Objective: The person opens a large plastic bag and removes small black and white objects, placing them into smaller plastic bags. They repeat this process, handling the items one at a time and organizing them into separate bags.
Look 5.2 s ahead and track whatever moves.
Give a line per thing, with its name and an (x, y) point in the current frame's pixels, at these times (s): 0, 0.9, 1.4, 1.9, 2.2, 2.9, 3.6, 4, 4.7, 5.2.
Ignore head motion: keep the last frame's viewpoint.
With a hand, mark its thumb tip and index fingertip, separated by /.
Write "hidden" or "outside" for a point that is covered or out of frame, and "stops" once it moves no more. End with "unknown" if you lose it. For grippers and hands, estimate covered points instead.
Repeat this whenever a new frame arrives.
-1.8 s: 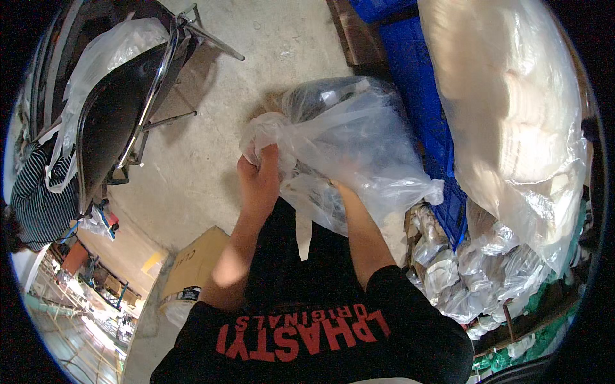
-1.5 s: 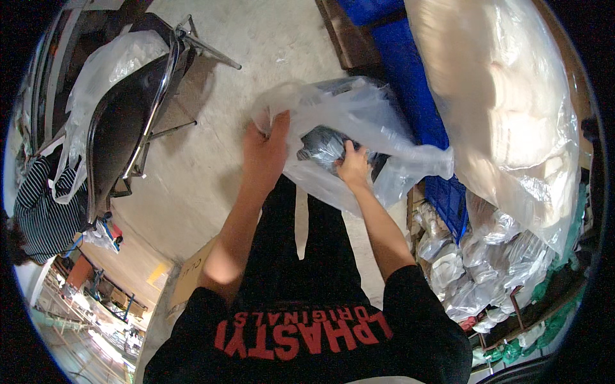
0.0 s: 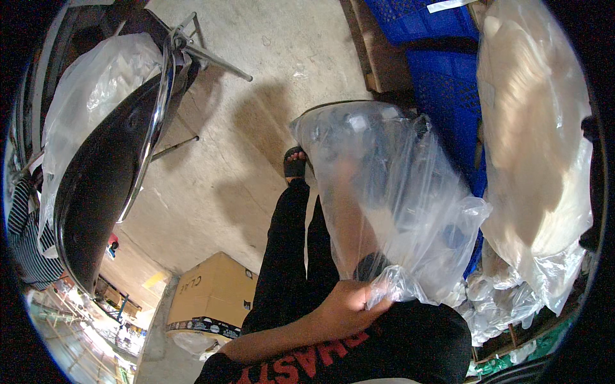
large translucent plastic bag: (389, 197) (384, 187) (384, 189) (377, 192) (381, 185) (365, 175) (373, 172) (343, 171) (361, 171) (361, 171)
small clear bag of black pieces: hidden hidden (387, 194) (409, 213) (415, 260) (453, 276) (448, 268) (441, 309) outside (105, 381)
left hand: (391, 302)/(389, 294) (368, 283)/(364, 277) (366, 277)/(364, 274) (319, 252)/(309, 242) (352, 241)/(341, 234) (288, 205)/(295, 203) (372, 248)/(360, 232) (318, 285)/(316, 264) outside (120, 381)/(109, 380)
right hand: (323, 167)/(330, 161) (338, 149)/(346, 146) (366, 193)/(373, 189) (376, 220)/(373, 221) (408, 280)/(401, 282) (447, 286)/(452, 282) (441, 286)/(447, 278) (435, 324)/(446, 314) outside outside

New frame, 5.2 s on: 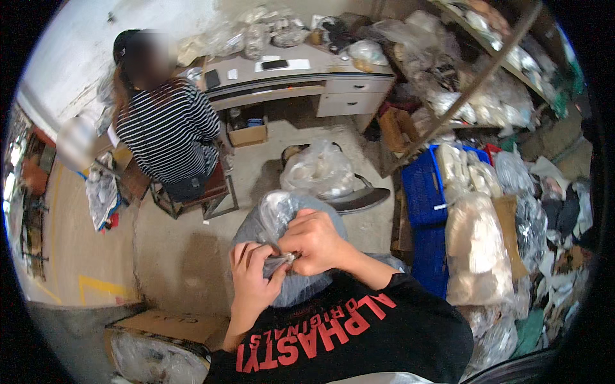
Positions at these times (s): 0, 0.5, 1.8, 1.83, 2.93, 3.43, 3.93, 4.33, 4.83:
small clear bag of black pieces: (286, 245) (255, 155) (242, 46) (243, 44) (250, 51) (242, 47) stops
black smartphone: (275, 64) (275, 64) (278, 70) (278, 70) (292, 63) (289, 51) stops
left hand: (285, 264)/(272, 252) (259, 169)/(250, 162) (240, 51)/(235, 53) (241, 50)/(236, 52) (244, 56)/(240, 56) (240, 54)/(239, 51) (240, 53)/(237, 52) (243, 55)/(240, 53) (244, 50)/(241, 47)
right hand: (291, 264)/(291, 254) (265, 160)/(266, 148) (283, 74)/(277, 63) (282, 76)/(276, 66) (294, 64)/(293, 58) (248, 47)/(244, 45) stops

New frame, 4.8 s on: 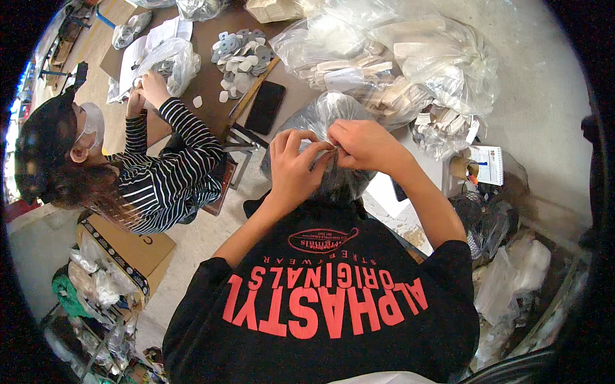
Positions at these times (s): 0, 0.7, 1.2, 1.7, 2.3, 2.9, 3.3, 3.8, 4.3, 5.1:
small clear bag of black pieces: (325, 144) (324, 143) (324, 142) (321, 142) (318, 142) (321, 139) (322, 139) (322, 139) (320, 141) (309, 139)
left hand: (327, 155)/(326, 147) (327, 149)/(323, 140) (327, 146)/(325, 133) (328, 147)/(326, 134) (324, 149)/(324, 136) (324, 144)/(323, 135) (327, 144)/(326, 134) (326, 146)/(330, 131) stops

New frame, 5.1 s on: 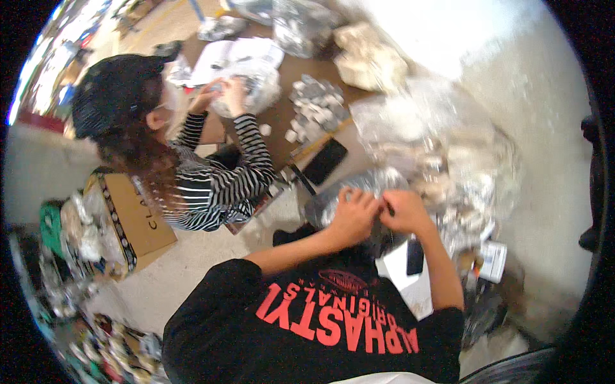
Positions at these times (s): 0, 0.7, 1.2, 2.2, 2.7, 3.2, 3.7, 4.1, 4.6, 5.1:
small clear bag of black pieces: (357, 204) (359, 219) (360, 221) (355, 221) (359, 221) (362, 222) (369, 216) (376, 218) (384, 218) (382, 217)
left hand: (370, 218)/(380, 203) (371, 210)/(381, 195) (370, 210)/(376, 196) (365, 211)/(376, 198) (369, 210)/(377, 199) (374, 214)/(374, 207) (368, 214)/(367, 213) (365, 221)/(377, 208) (329, 188)/(346, 186) (344, 210)/(343, 205)
right hand: (382, 213)/(388, 208) (382, 206)/(385, 196) (381, 203)/(384, 195) (379, 206)/(383, 198) (380, 204)/(383, 196) (380, 205)/(381, 199) (380, 213)/(380, 204) (368, 229)/(381, 209) (419, 244)/(420, 236) (397, 231)/(403, 230)

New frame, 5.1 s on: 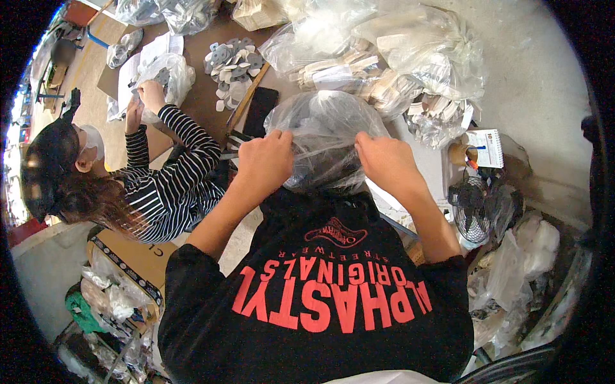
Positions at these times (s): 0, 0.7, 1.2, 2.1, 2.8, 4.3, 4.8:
small clear bag of black pieces: (325, 142) (311, 144) (309, 145) (299, 148) (299, 148) (304, 144) (287, 152)
bunch of small black fabric pieces: hidden hidden hidden (296, 116) (310, 116) (236, 135) (250, 131)
left hand: (289, 153)/(286, 147) (267, 135)/(277, 106) (265, 131)/(278, 100) (286, 122)/(281, 111) (277, 127)/(280, 117) (225, 137)/(236, 132) (235, 136)/(243, 131)
right hand: (356, 150)/(364, 146) (310, 134)/(303, 128) (298, 122)/(290, 113) (310, 111)/(302, 104) (330, 116)/(327, 99) (302, 116)/(307, 106) (308, 104)/(308, 99)

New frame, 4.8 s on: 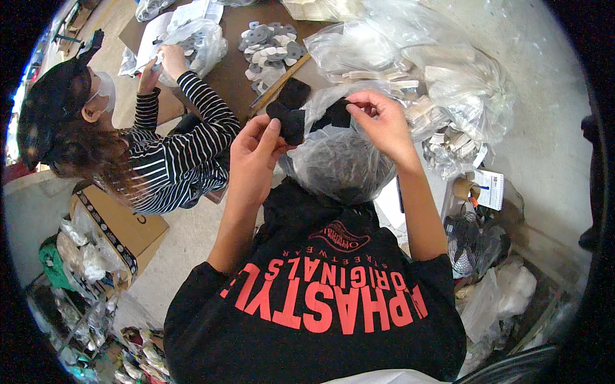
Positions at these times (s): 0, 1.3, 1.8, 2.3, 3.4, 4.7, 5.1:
bunch of small black fabric pieces: (286, 122) (340, 122) (339, 132) (338, 133) (331, 137) hidden hidden
left hand: (270, 123)/(278, 120) (324, 133)/(328, 127) (321, 131)/(326, 130) (330, 143)/(333, 135) (327, 141)/(327, 133) (278, 185)/(289, 181) (275, 185)/(282, 182)
right hand: (348, 109)/(348, 104) (353, 122)/(362, 111) (358, 129)/(356, 117) (347, 129)/(352, 119) (340, 141)/(345, 132) (309, 185)/(301, 178) (303, 171)/(297, 158)

